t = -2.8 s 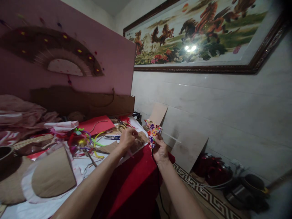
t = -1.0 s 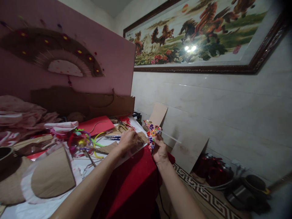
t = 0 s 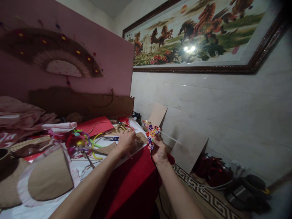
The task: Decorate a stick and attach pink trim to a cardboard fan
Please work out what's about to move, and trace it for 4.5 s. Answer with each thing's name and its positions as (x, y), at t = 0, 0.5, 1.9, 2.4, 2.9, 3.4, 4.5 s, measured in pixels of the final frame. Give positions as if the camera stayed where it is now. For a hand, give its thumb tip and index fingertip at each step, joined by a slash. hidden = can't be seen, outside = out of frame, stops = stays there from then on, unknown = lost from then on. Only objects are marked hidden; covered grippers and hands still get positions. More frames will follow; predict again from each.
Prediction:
left hand: (135, 135)/(135, 138) (135, 135)/(136, 138) (137, 139)/(139, 140) (135, 140)/(139, 140) (136, 140)/(138, 141) (135, 137)/(136, 139) (129, 120)/(130, 117)
right hand: (153, 138)/(155, 134) (153, 138)/(155, 134) (152, 138)/(154, 135) (150, 140)/(152, 135) stops

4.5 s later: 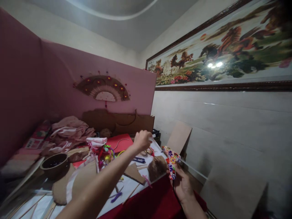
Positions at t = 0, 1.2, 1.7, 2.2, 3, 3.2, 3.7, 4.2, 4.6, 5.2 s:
floral-patterned hot glue gun: hidden hidden hidden (171, 159) (165, 156) (164, 158) (159, 160) (158, 160) (158, 158) (162, 161)
thin stick with pink trim: (146, 181) (146, 181) (146, 181) (146, 181) (150, 179) (151, 179) (148, 171) (148, 164) (149, 159) (151, 162)
left hand: (151, 141)/(152, 138) (108, 91)/(109, 90) (111, 92)/(112, 92) (119, 95)/(118, 95) (153, 166)/(152, 177) (151, 169)/(149, 180) (150, 173)/(148, 183) (150, 166)/(149, 163) (156, 161)/(153, 163) (154, 162)/(152, 166)

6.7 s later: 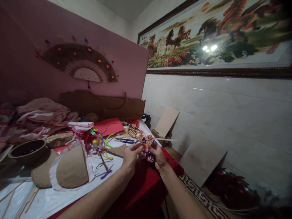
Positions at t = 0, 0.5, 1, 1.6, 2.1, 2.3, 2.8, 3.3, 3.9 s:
left hand: (146, 146)/(143, 146) (143, 146)/(140, 149) (143, 144)/(140, 150) (146, 146)/(143, 147) (142, 145)/(139, 150) (142, 145)/(137, 146) (146, 148)/(145, 147) (143, 152)/(140, 151) (147, 148)/(144, 149)

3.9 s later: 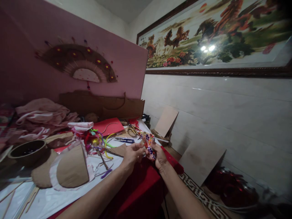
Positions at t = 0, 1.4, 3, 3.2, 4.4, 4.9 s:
floral-patterned hot glue gun: (148, 141) (151, 140) (150, 140) (152, 139) (155, 135) (154, 137)
left hand: (147, 147)/(144, 148) (149, 146)/(147, 147) (141, 145)/(140, 150) (139, 143)/(139, 148) (152, 141)/(154, 140) (151, 140)/(150, 142)
right hand: (150, 141)/(148, 141) (154, 141)/(150, 141) (150, 143)/(149, 141) (152, 142)/(152, 140) (155, 140)/(154, 138) (155, 141)/(154, 139)

